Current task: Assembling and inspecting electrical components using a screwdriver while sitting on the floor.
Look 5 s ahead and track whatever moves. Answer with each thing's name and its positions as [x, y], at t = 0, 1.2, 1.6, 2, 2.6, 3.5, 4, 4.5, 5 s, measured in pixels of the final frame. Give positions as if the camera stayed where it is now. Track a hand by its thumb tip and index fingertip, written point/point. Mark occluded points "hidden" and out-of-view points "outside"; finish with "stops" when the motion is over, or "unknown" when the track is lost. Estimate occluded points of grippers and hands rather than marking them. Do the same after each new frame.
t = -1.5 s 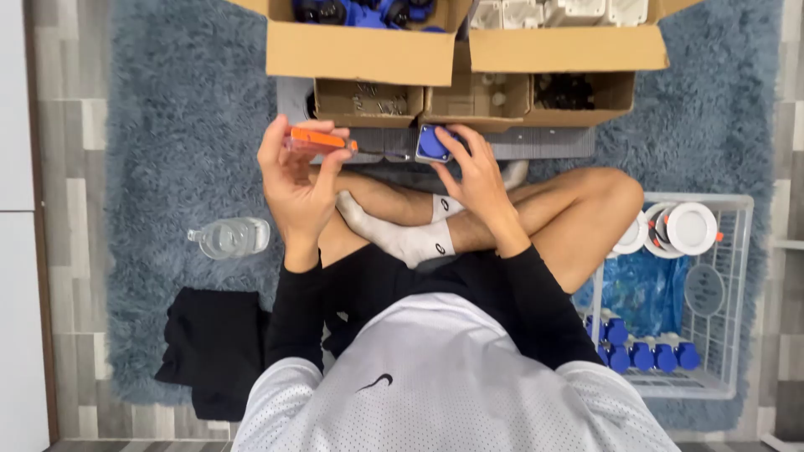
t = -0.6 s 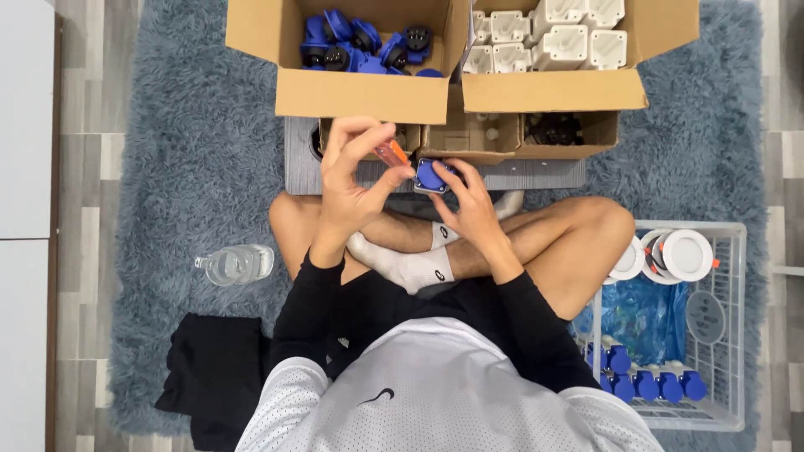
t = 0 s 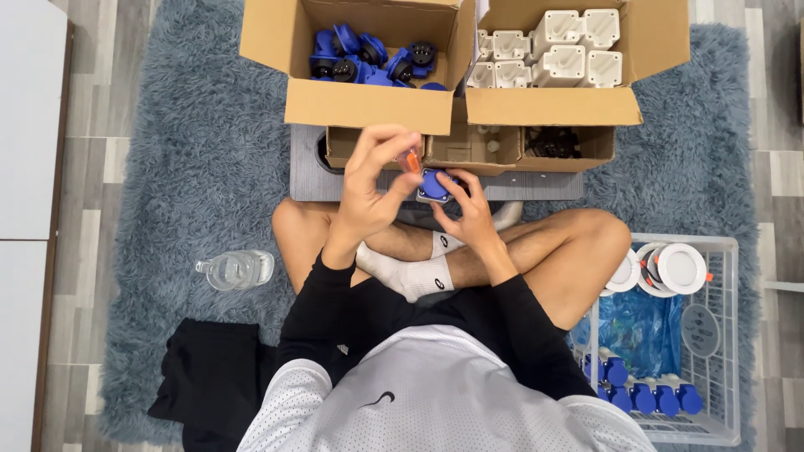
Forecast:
left hand: [422, 177]/[421, 134] [428, 178]/[424, 140] [431, 185]/[424, 144] [414, 176]/[426, 148] [415, 177]/[433, 152] [423, 183]/[428, 147] [427, 182]/[431, 146] [420, 180]/[433, 151] [410, 173]/[427, 140]

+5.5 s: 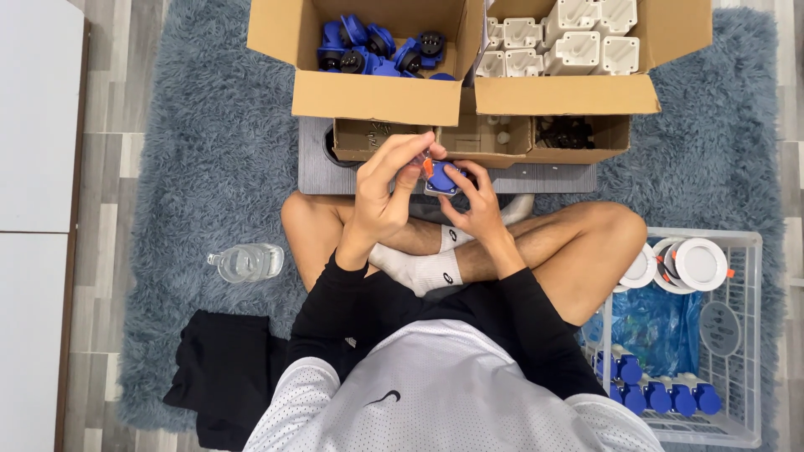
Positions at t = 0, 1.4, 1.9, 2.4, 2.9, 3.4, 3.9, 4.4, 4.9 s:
orange-handled screwdriver: [426, 164] [421, 164] [425, 169] [417, 154] [431, 155] [452, 310] [409, 320] [413, 299] [413, 299]
assembled blue and white socket: [442, 177] [441, 179] [444, 178] [443, 176] [444, 173] [451, 178] [471, 215] [439, 266] [434, 254]
left hand: [422, 167]/[437, 137] [428, 172]/[432, 139] [446, 180]/[443, 149] [420, 155]/[438, 125] [430, 150]/[449, 120] [450, 331]/[466, 315] [411, 347]/[421, 329] [406, 240]/[434, 245] [431, 267]/[432, 225]
right hand: [439, 194]/[445, 167] [439, 195]/[444, 168] [438, 194]/[445, 167] [442, 191]/[442, 166] [441, 188]/[442, 162] [446, 192]/[454, 160] [464, 232]/[484, 196] [439, 285]/[450, 249] [438, 287]/[451, 231]

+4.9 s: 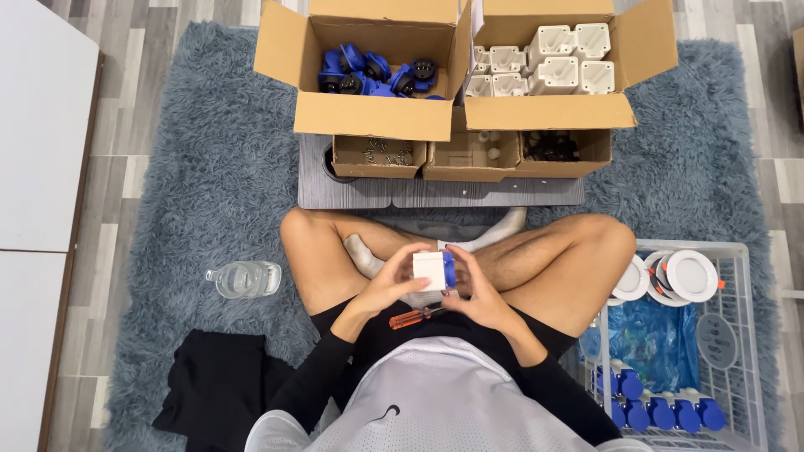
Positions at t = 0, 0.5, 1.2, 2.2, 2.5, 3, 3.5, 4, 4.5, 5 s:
assembled blue and white socket: [433, 270] [439, 274] [436, 276] [432, 277] [433, 277] [439, 274] [437, 274] [441, 268] [442, 271] [478, 279]
left hand: [430, 282]/[430, 242] [417, 258]/[440, 254] [427, 275]/[430, 249] [428, 281]/[426, 247] [416, 264]/[434, 256] [440, 302]/[436, 251] [419, 266]/[434, 257] [437, 285]/[436, 252] [435, 275]/[441, 246] [455, 272]/[470, 250]
right hand: [438, 303]/[449, 247] [440, 294]/[445, 255] [436, 293]/[439, 256] [434, 292]/[437, 257] [432, 296]/[432, 265] [447, 279]/[444, 252] [437, 294]/[435, 269] [444, 275]/[442, 248] [440, 293]/[444, 251] [471, 292]/[474, 266]

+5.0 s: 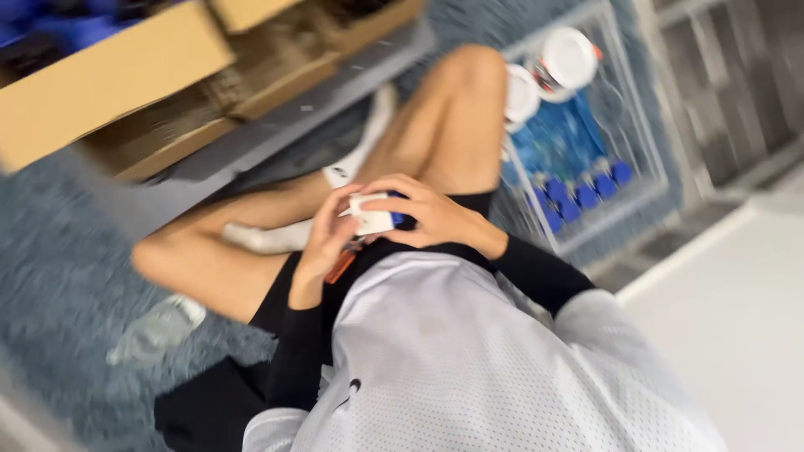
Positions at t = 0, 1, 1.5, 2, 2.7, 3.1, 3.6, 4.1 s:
assembled blue and white socket: [378, 213] [591, 172] [579, 180] [562, 191] stops
blue socket cover with black core: outside outside outside outside [120, 75] [91, 63] outside [163, 245]
left hand: [356, 219]/[360, 184] [395, 215]/[392, 194] [367, 234]/[361, 209] [116, 97]/[79, 74] [179, 94]/[135, 79] [150, 72]/[117, 55] [87, 133]/[9, 99] [250, 224]/[211, 199]
right hand: [379, 231]/[363, 207] [577, 174]/[584, 160] [572, 167]/[572, 160] [474, 112]/[479, 95] [436, 118]/[439, 92] [434, 110]/[436, 85] [412, 85]/[412, 71] [346, 72]/[371, 70]

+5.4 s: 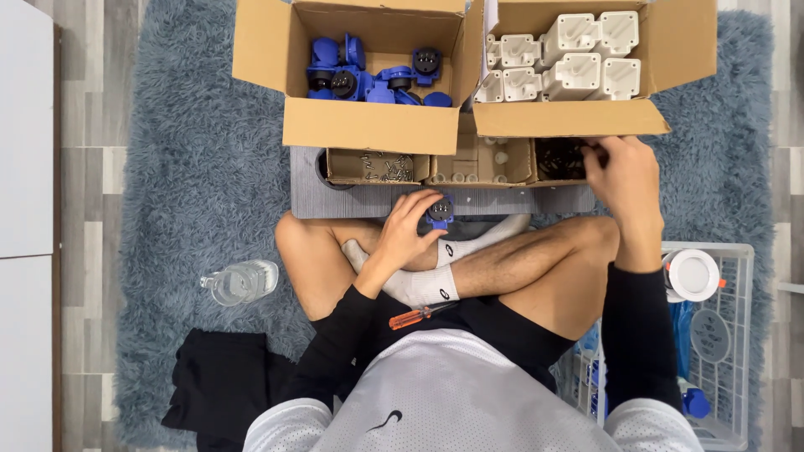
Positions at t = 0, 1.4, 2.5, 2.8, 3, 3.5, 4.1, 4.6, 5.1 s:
blue socket cover with black core: [438, 213] [433, 206] [435, 198] [435, 199] [434, 197] [436, 198] [427, 186] [426, 189] [425, 196]
black rubber gasket: [595, 153] [450, 232] [434, 200] [435, 200] [434, 198] [436, 201] [428, 189] [426, 192] [424, 199]
left hand: [443, 233]/[441, 196] [441, 238]/[444, 235] [421, 205]/[425, 204] [423, 205]/[426, 206] [423, 203]/[427, 204] [422, 207]/[426, 208] [437, 207]/[418, 172] [439, 209]/[417, 171] [434, 215]/[420, 179]
right hand: [591, 153]/[590, 139] [457, 237]/[455, 232] [449, 204]/[446, 202] [447, 205]/[443, 202] [446, 204]/[443, 201] [449, 206]/[446, 206] [441, 196]/[437, 196] [440, 198]/[438, 198] [495, 151]/[497, 152]

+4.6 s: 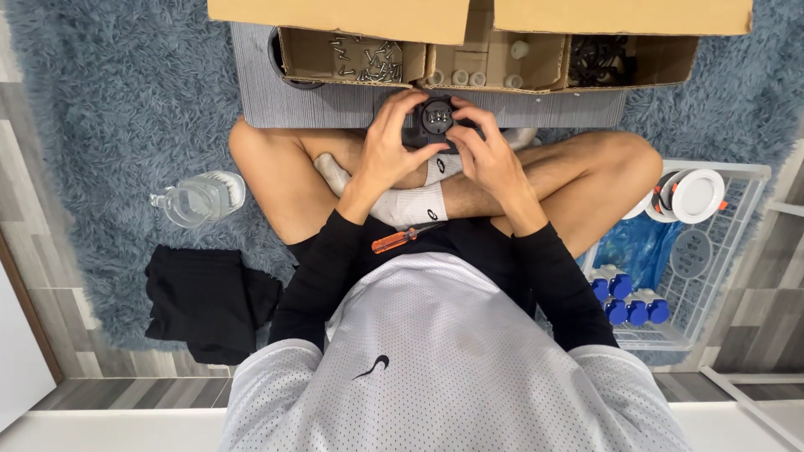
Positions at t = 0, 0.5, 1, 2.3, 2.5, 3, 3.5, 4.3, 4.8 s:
blue socket cover with black core: [435, 121] [433, 129] [447, 179] [461, 215] [460, 216] [441, 215] [381, 193] [366, 165] [380, 175]
black rubber gasket: [435, 123] [432, 131] [445, 179] hidden hidden hidden hidden hidden hidden
white square socket housing: hidden hidden outside [467, 202] [468, 202] [455, 212] [404, 184] [389, 151] [396, 159]
left hand: [448, 144]/[425, 96] [441, 150]/[427, 106] [456, 205]/[434, 150] [462, 240]/[465, 194] [462, 240]/[464, 193] [443, 207]/[451, 161] [379, 176]/[400, 156] [378, 156]/[382, 122] [384, 168]/[379, 134]
right hand: [451, 131]/[448, 131] [527, 75]/[530, 77] outside [448, 234]/[474, 177] [451, 234]/[478, 176] [442, 233]/[461, 187] [449, 189]/[460, 144] [483, 53]/[506, 61] [507, 110]/[517, 64]

